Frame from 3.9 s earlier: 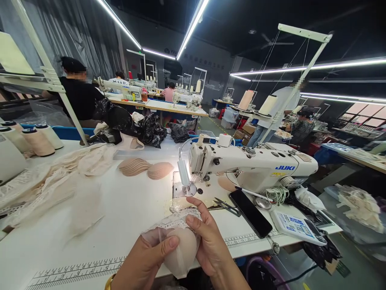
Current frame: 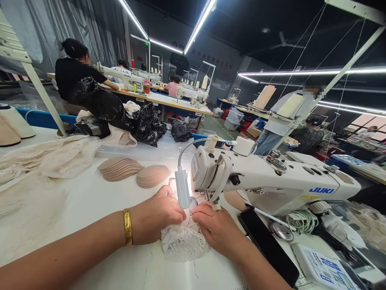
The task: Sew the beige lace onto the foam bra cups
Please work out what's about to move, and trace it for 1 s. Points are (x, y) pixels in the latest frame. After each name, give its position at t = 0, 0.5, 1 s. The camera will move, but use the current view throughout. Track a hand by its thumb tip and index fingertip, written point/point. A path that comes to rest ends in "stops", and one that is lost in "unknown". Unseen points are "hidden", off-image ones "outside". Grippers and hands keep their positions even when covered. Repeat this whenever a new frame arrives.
foam bra cup with beige lace: (185, 237) (184, 225) (182, 224)
right hand: (205, 221)/(191, 224) (210, 209)/(197, 207) (206, 216)/(195, 212)

